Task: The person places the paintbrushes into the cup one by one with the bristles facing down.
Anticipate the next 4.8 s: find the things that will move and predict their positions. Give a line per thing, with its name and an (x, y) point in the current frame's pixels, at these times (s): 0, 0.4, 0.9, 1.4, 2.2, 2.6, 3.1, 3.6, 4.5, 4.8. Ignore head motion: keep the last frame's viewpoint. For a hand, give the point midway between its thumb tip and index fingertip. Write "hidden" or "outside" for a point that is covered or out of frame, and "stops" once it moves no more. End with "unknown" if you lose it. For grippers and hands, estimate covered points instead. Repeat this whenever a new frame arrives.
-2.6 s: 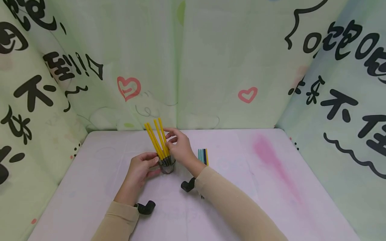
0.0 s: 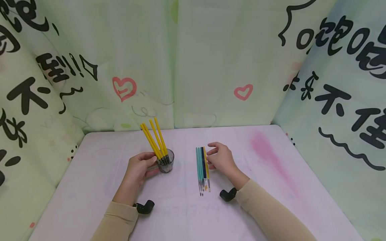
yellow paintbrush: (207, 168) (207, 168) (207, 168) (208, 167) (208, 166) (208, 164) (205, 156) (201, 149) (190, 140) (186, 137)
right hand: (211, 150) (213, 155) (212, 156) (212, 155) (213, 155) (213, 154) (211, 146) (207, 139) (197, 131) (193, 128)

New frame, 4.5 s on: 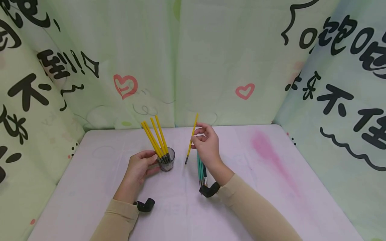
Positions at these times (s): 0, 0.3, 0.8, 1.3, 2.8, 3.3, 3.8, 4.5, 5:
yellow paintbrush: (192, 139) (187, 136) (178, 133) (173, 136) (165, 141) stops
right hand: (199, 130) (194, 127) (186, 124) (180, 126) (176, 135) (183, 137) (189, 141) (201, 146) (208, 149)

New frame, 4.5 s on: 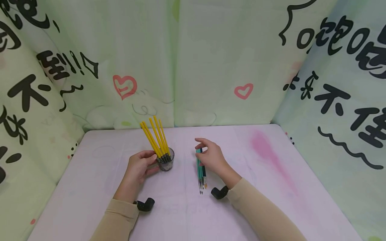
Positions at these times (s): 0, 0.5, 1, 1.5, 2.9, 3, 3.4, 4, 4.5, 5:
black paintbrush: (204, 171) (204, 171) (204, 171) (203, 166) (204, 165) (204, 165) (202, 159) (193, 148) (186, 137) (179, 134)
right hand: (200, 146) (207, 149) (208, 153) (209, 153) (208, 154) (208, 153) (206, 147) (199, 138) (193, 128) (187, 124)

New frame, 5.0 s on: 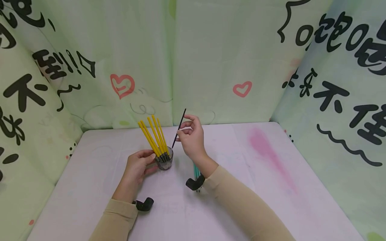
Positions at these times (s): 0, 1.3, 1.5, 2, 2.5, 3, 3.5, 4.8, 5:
black paintbrush: (177, 133) (168, 142) stops
right hand: (185, 123) (174, 133) (173, 134) (177, 136) (184, 138) (191, 141) (198, 143) (205, 152) (205, 152)

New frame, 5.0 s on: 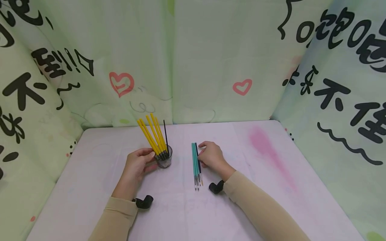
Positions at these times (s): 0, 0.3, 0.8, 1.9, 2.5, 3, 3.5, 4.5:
dark navy paintbrush: (199, 163) (199, 163) (200, 163) (198, 156) (190, 145) (183, 134) (176, 131) (167, 140)
right hand: (205, 151) (204, 151) (205, 150) (203, 145) (197, 134) (192, 123) (185, 121) (173, 132)

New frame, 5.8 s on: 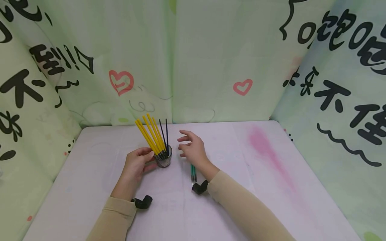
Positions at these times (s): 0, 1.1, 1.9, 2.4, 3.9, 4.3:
teal paintbrush: (195, 171) (195, 171) (194, 164) (196, 164) (186, 150) (181, 136)
right hand: (185, 137) (200, 147) (201, 148) (201, 148) (195, 132) (192, 124)

